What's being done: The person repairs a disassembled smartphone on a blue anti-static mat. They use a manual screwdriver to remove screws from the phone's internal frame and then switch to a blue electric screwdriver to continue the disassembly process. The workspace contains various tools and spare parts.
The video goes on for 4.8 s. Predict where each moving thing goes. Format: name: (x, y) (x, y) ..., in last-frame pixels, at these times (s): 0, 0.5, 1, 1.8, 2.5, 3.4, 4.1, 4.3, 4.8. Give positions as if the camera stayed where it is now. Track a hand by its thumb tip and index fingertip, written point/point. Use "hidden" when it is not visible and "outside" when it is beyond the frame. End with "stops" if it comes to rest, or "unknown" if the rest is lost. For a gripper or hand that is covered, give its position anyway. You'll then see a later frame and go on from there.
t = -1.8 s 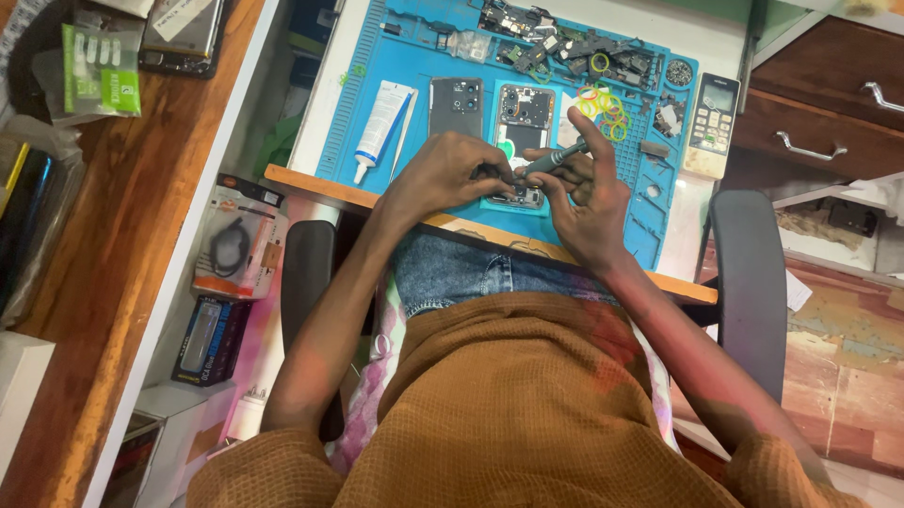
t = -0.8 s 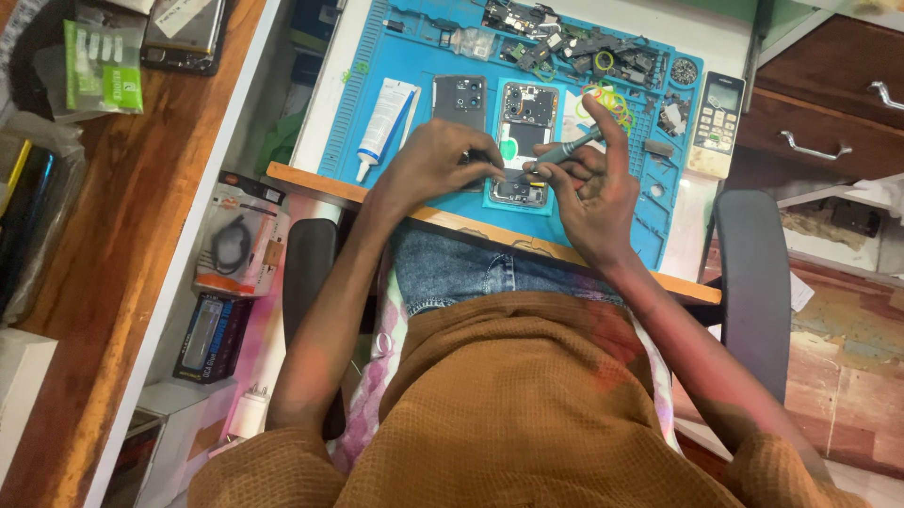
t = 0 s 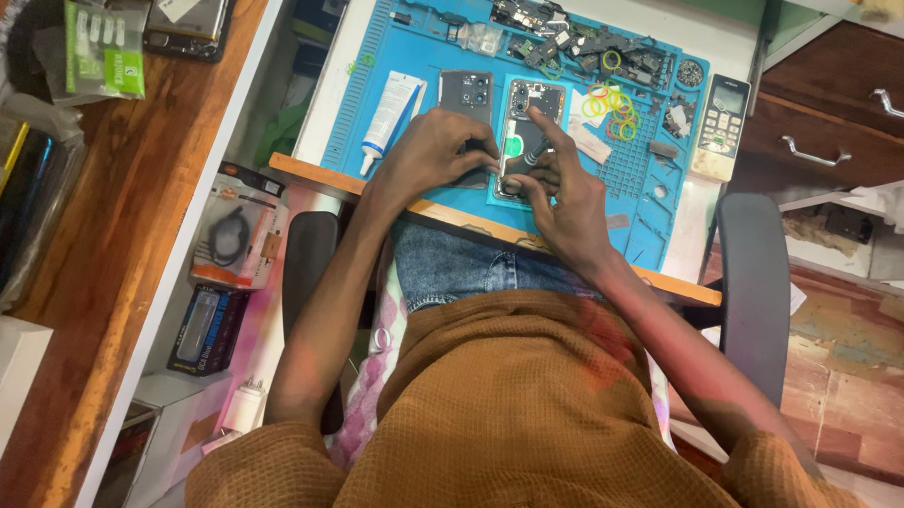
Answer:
slim grey precision screwdriver: (530, 161) (536, 158) (533, 152) (529, 155) (499, 168) (509, 171) (509, 164) (509, 169) (499, 182)
left hand: (494, 163)/(494, 152) (490, 173)/(490, 159) (487, 171)/(495, 159) (484, 169)/(496, 158) (488, 170)/(497, 158) (485, 155)/(489, 144) (487, 157)/(487, 144) (485, 157)/(486, 144) (478, 155)/(482, 146)
right hand: (517, 178)/(537, 110) (518, 172)/(551, 102) (518, 158)/(551, 97) (515, 163)/(546, 101) (529, 187)/(490, 154) (531, 191)/(489, 161) (532, 187)/(500, 149) (521, 189)/(491, 155) (514, 194)/(475, 169)

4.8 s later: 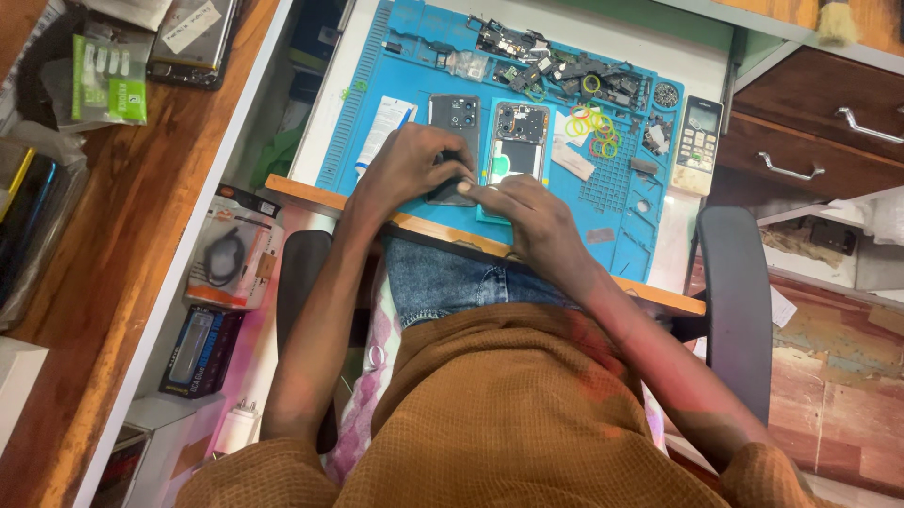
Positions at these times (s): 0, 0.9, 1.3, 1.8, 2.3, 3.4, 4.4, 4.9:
slim grey precision screwdriver: (484, 196) (513, 180) (532, 174) (531, 175) (530, 175) (520, 170) stops
left hand: (465, 171)/(468, 163) (475, 182)/(480, 171) (488, 188)/(495, 180) (487, 189)/(495, 182) (488, 190)/(493, 183) (477, 178)/(481, 172) (478, 190)/(483, 181) (477, 192)/(480, 182)
right hand: (500, 207)/(462, 184) (518, 196)/(509, 145) (532, 184)/(563, 127) (532, 183)/(565, 126) (533, 184)/(565, 129) (523, 181)/(533, 123) stops

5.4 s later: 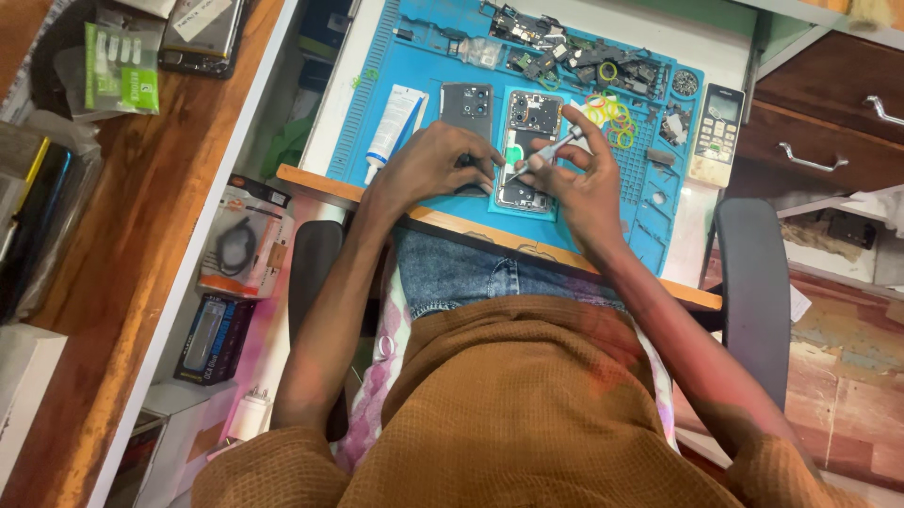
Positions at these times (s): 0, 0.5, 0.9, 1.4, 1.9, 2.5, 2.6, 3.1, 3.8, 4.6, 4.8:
slim grey precision screwdriver: (544, 155) (541, 157) (540, 158) (539, 156) (540, 156) (540, 156) (539, 157) (505, 164) stops
left hand: (487, 184)/(491, 174) (486, 185)/(489, 173) (487, 184)/(490, 174) (487, 185)/(490, 174) (489, 187)/(491, 174) (489, 187)/(491, 174) (489, 186)/(492, 174) (488, 178)/(497, 164) (486, 176)/(491, 160) (482, 164)/(484, 151) (481, 165)/(483, 153)
right hand: (536, 161)/(567, 107) (531, 168)/(566, 105) (533, 169)/(562, 104) (531, 168)/(562, 104) (530, 168)/(562, 104) (528, 171)/(564, 105) (528, 171)/(563, 105) (510, 184)/(509, 130) (522, 185)/(496, 141) (527, 186)/(486, 151) (527, 185)/(491, 147)

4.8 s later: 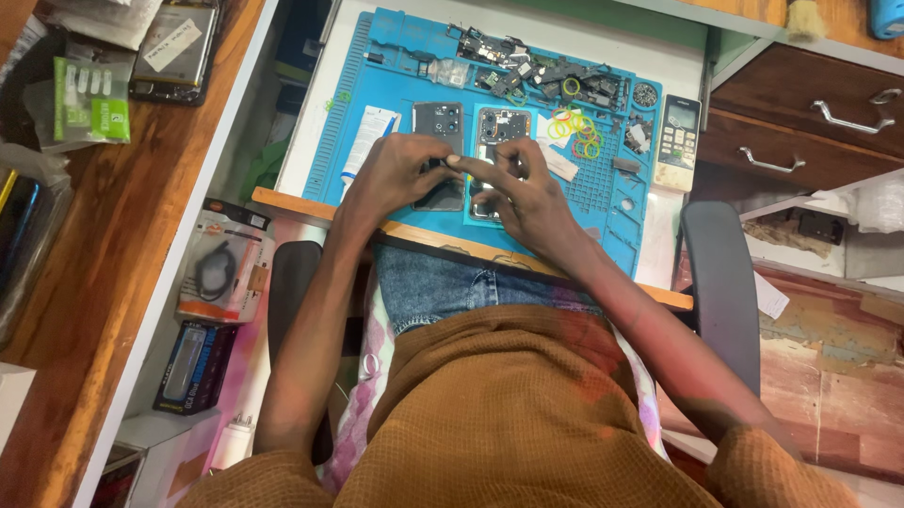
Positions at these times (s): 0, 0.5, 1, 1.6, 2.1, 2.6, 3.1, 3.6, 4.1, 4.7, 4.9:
slim grey precision screwdriver: (475, 179) (474, 180) (472, 181) (475, 181) (482, 179) (481, 183) (477, 179) (509, 159) (498, 166) (497, 170) (542, 124)
left hand: (452, 175)/(454, 163) (454, 182)/(451, 165) (451, 179)/(450, 163) (452, 177)/(452, 163) (455, 183)/(453, 165) (458, 187)/(456, 170) (456, 181)/(456, 168) (467, 197)/(462, 176) (472, 197)/(467, 179) (471, 194)/(471, 173) (472, 195)/(476, 150)
right hand: (497, 192)/(459, 158) (497, 192)/(454, 161) (499, 190)/(454, 165) (488, 193)/(459, 158) (491, 191)/(473, 145) (491, 201)/(471, 160) (502, 195)/(466, 156) (499, 174)/(533, 105) (495, 181)/(519, 117) (492, 185)/(511, 127) (539, 136)/(582, 72)

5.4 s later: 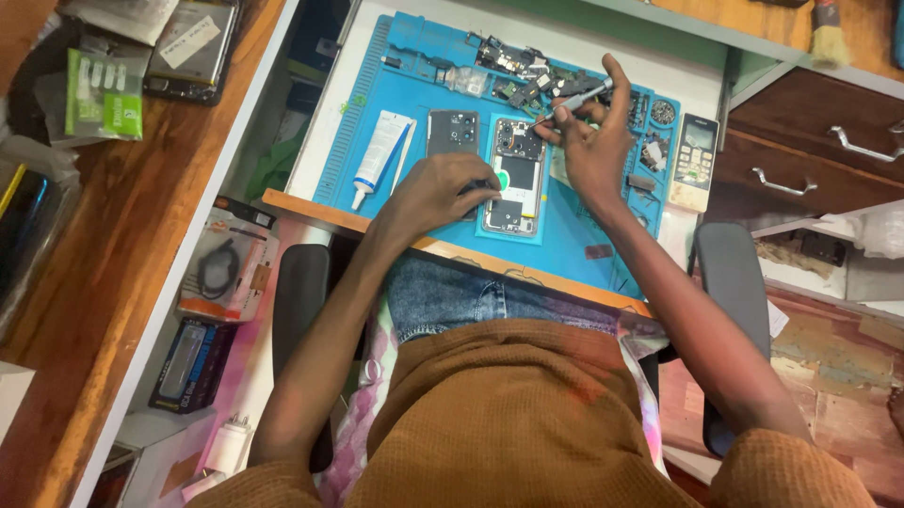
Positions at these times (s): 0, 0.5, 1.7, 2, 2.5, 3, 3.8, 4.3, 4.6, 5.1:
slim grey precision screwdriver: (572, 103) (566, 104) (542, 97) (538, 97) (531, 97) (538, 98) (559, 111) stops
left hand: (495, 199)/(493, 186) (496, 201)/(492, 189) (491, 205)/(489, 192) (490, 205)/(488, 192) (430, 121)/(423, 116) (442, 152)/(450, 146) (484, 133)/(491, 132) (494, 143)/(506, 142) stops
right hand: (562, 110)/(611, 59) (559, 112)/(599, 55) (545, 112)/(541, 54) (544, 112)/(528, 60) (526, 106)/(521, 55) (549, 112)/(540, 53) (548, 125)/(599, 67) (548, 124)/(605, 71) (544, 124)/(605, 71) (552, 120)/(616, 72)

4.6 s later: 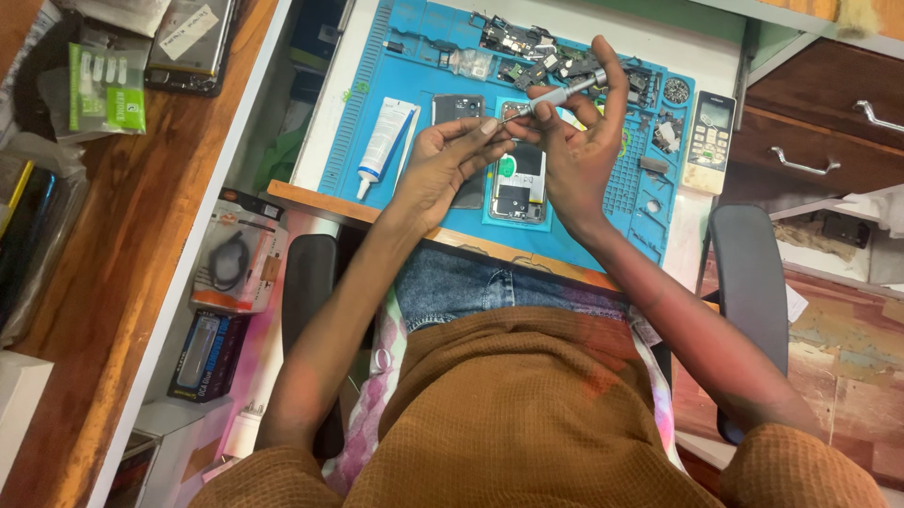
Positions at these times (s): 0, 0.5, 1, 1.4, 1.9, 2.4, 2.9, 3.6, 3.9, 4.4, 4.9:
slim grey precision screwdriver: (555, 96) (560, 92) (551, 83) (542, 86) (535, 90) (513, 98) (517, 95) (520, 96) (516, 97) (518, 97) (757, 13)
left hand: (490, 128)/(500, 126) (487, 130)/(502, 128) (501, 170)/(494, 143) (498, 174)/(494, 146) (498, 173)/(494, 147) (497, 174)/(495, 147) (478, 147)/(478, 128) (467, 136)/(464, 123) (472, 144)/(468, 130) (480, 155)/(475, 141) (476, 157)/(474, 142)
right hand: (538, 104)/(602, 44) (546, 100)/(614, 46) (546, 93)/(573, 32) (534, 98)/(559, 38) (529, 102)/(547, 44) (542, 108)/(502, 58) (530, 107)/(514, 55) (544, 108)/(506, 55) (539, 109)/(502, 58) (505, 118)/(512, 56) (773, 34)/(869, 0)

